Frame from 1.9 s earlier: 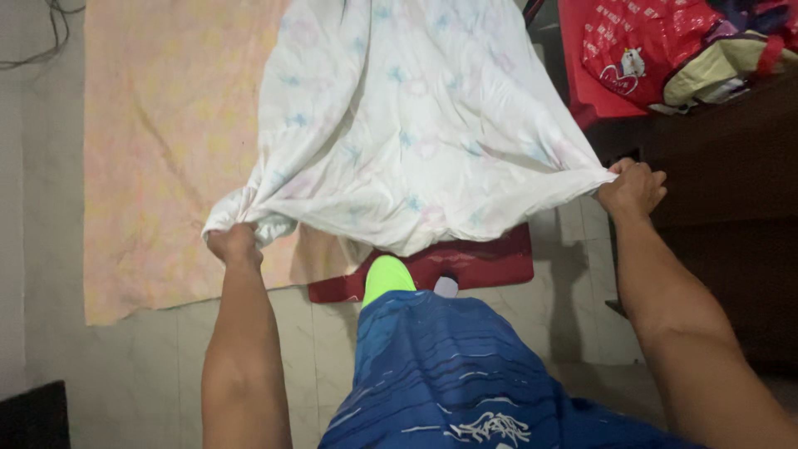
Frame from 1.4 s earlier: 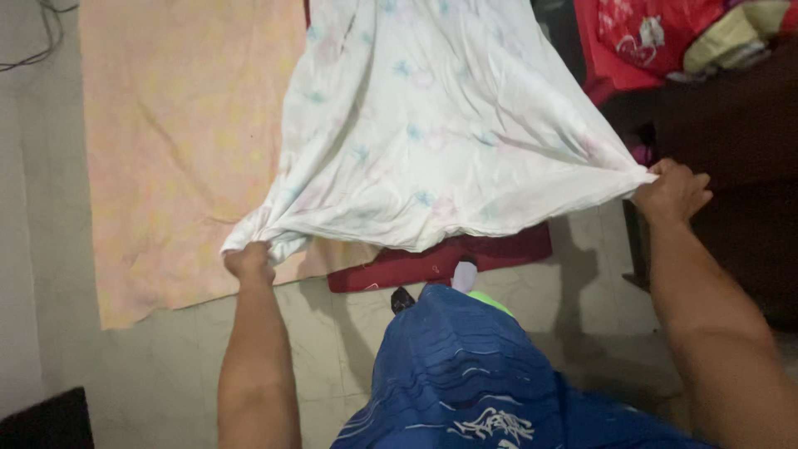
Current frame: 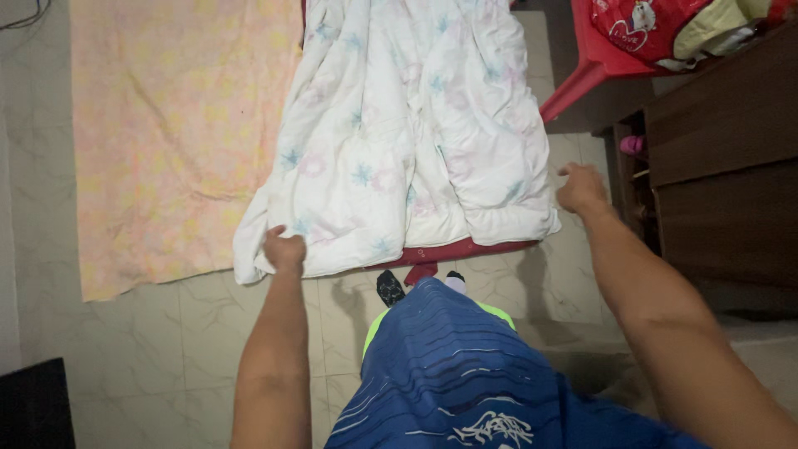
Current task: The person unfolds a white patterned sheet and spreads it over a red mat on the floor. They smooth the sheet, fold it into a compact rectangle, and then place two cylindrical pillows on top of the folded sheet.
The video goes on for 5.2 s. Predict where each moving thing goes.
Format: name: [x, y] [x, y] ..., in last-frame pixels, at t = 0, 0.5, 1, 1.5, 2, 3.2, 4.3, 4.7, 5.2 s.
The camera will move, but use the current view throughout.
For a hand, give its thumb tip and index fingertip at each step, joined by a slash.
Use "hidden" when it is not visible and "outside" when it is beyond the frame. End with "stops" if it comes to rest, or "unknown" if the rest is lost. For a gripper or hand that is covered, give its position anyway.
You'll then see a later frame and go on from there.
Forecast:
left hand: [293, 236]/[282, 228] [345, 261]/[336, 239] [279, 277]/[268, 252] [120, 228]/[92, 203] outside outside outside outside outside
right hand: [564, 192]/[562, 173] [469, 215]/[467, 199] [361, 209]/[359, 191] [204, 143]/[187, 103] [70, 35]/outside outside outside outside outside

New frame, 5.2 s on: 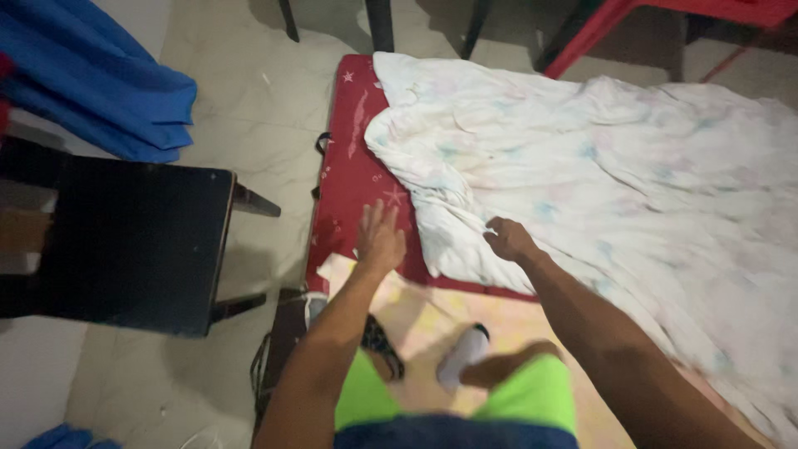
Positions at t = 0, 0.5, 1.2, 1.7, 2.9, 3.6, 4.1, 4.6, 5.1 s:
white floral patterned sheet: [611, 193] [565, 156] [529, 167] [524, 179] [505, 173] [518, 210] [538, 232] [531, 279] [546, 289]
left hand: [404, 233]/[394, 205] [429, 190]/[424, 176] [410, 241]/[401, 232] [403, 195]/[405, 195] [373, 209]/[378, 213] [392, 262]/[390, 260] [379, 296]/[376, 297] [340, 338]/[347, 335] [329, 323]/[333, 317]
right hand: [489, 236]/[493, 226] [467, 194]/[477, 176] [448, 202]/[460, 193] [416, 180]/[413, 179] [423, 213]/[429, 203] [405, 247]/[409, 230] [386, 349]/[404, 292] [382, 429]/[390, 393] [382, 431]/[382, 390]

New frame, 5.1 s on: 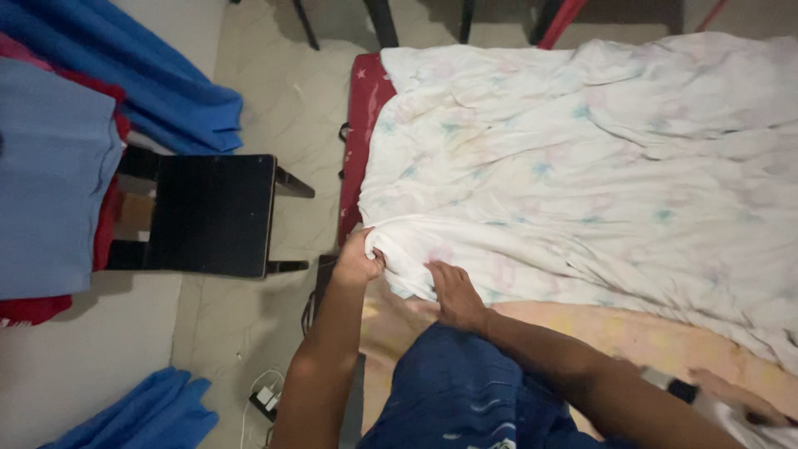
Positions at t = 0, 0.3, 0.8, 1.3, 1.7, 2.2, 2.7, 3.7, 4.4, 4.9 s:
white floral patterned sheet: [586, 175] [581, 140] [621, 155] [664, 142] [714, 123] [732, 109] [683, 127] [676, 142] [630, 133] [660, 124]
left hand: [371, 220]/[374, 218] [333, 211]/[332, 211] [429, 275]/[428, 280] [495, 207]/[495, 208] [536, 183]/[529, 175] [409, 192]/[403, 189] [342, 247]/[336, 246] [320, 303]/[316, 311] [586, 243]/[560, 209] [697, 235]/[702, 224]
right hand: [434, 299]/[430, 262] [438, 257]/[429, 233] [456, 241]/[451, 231] [504, 221]/[494, 197] [618, 195]/[600, 198] outside outside outside [761, 230]/[742, 220] [710, 199]/[685, 195]

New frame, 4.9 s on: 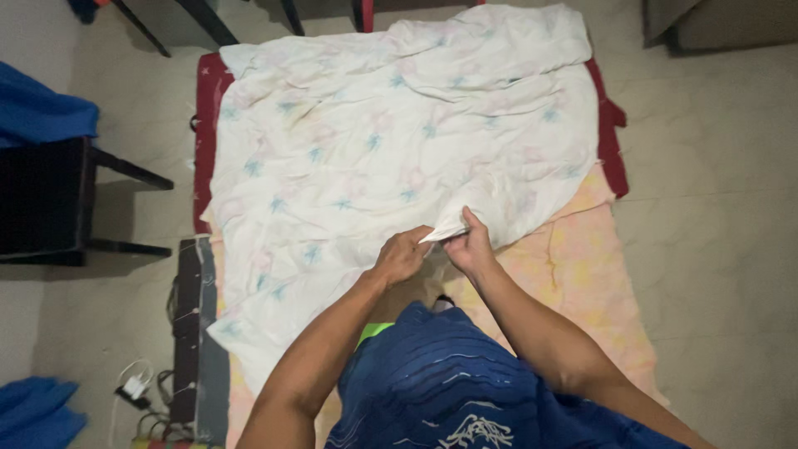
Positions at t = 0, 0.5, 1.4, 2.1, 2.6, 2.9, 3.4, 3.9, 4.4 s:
white floral patterned sheet: [399, 156] [424, 143] [461, 141] [399, 157] [420, 163] [409, 152] [440, 143] [467, 157] [517, 186]
left hand: [428, 244]/[436, 234] [430, 249]/[436, 237] [436, 270]/[436, 268] [497, 187]/[492, 177] [591, 153]/[591, 136] [627, 172]/[635, 163] [621, 203]/[623, 193] [639, 199]/[585, 165] [632, 251]/[612, 220]
right hand: [466, 208]/[453, 206] [539, 202]/[517, 183] [752, 185]/[729, 161] [621, 136]/[626, 121] [642, 123]/[621, 126] [643, 149]/[630, 153] [699, 118]/[690, 120] [614, 159]/[594, 163] [622, 230]/[603, 223]

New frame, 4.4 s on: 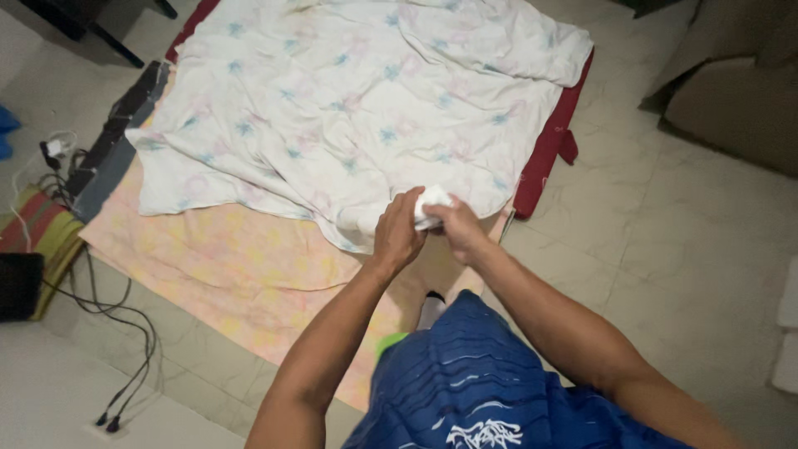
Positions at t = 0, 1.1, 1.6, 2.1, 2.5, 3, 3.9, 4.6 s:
white floral patterned sheet: [362, 106] [399, 106] [390, 136] [368, 174] [367, 191] [360, 195] [339, 237] [331, 239]
left hand: [423, 226]/[420, 189] [388, 256]/[394, 239] [403, 303]/[400, 293] [400, 314]/[396, 312] [373, 300]/[365, 300] [360, 269]/[360, 267] [285, 322]/[279, 327] [341, 303]/[333, 326]
right hand: [426, 205]/[425, 195] [431, 246]/[419, 236] [438, 278]/[424, 272] [416, 289]/[409, 293] [386, 282]/[382, 284] [351, 264]/[359, 257] [380, 271]/[363, 269] [397, 205]/[395, 200]

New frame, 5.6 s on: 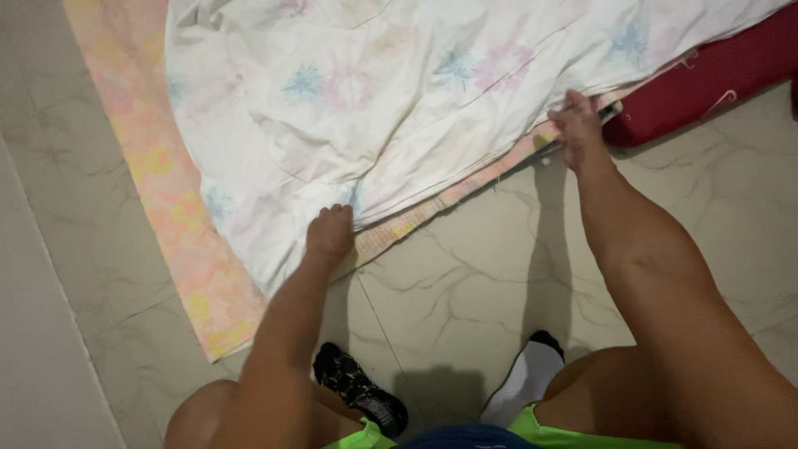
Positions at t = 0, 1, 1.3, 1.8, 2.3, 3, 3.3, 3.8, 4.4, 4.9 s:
white floral patterned sheet: [374, 94] [487, 123] [474, 121] [479, 123] [485, 106] [490, 86] [490, 86] [489, 30] [495, 11] [483, 27]
left hand: [342, 230]/[345, 221] [260, 224]/[241, 221] [268, 231]/[240, 223] [283, 234]/[277, 225] [249, 236]/[240, 228] [220, 163]/[209, 154] [231, 114]/[221, 106] [248, 43]/[227, 34] outside [221, 14]/[187, 21]
right hand: [554, 111]/[566, 89] [410, 193]/[411, 166] [363, 241]/[358, 201] [375, 244]/[372, 205] [342, 233]/[328, 187] [312, 137]/[311, 102] [319, 91]/[319, 56] [315, 58]/[310, 22] [331, 29]/outside [310, 57]/[313, 7]

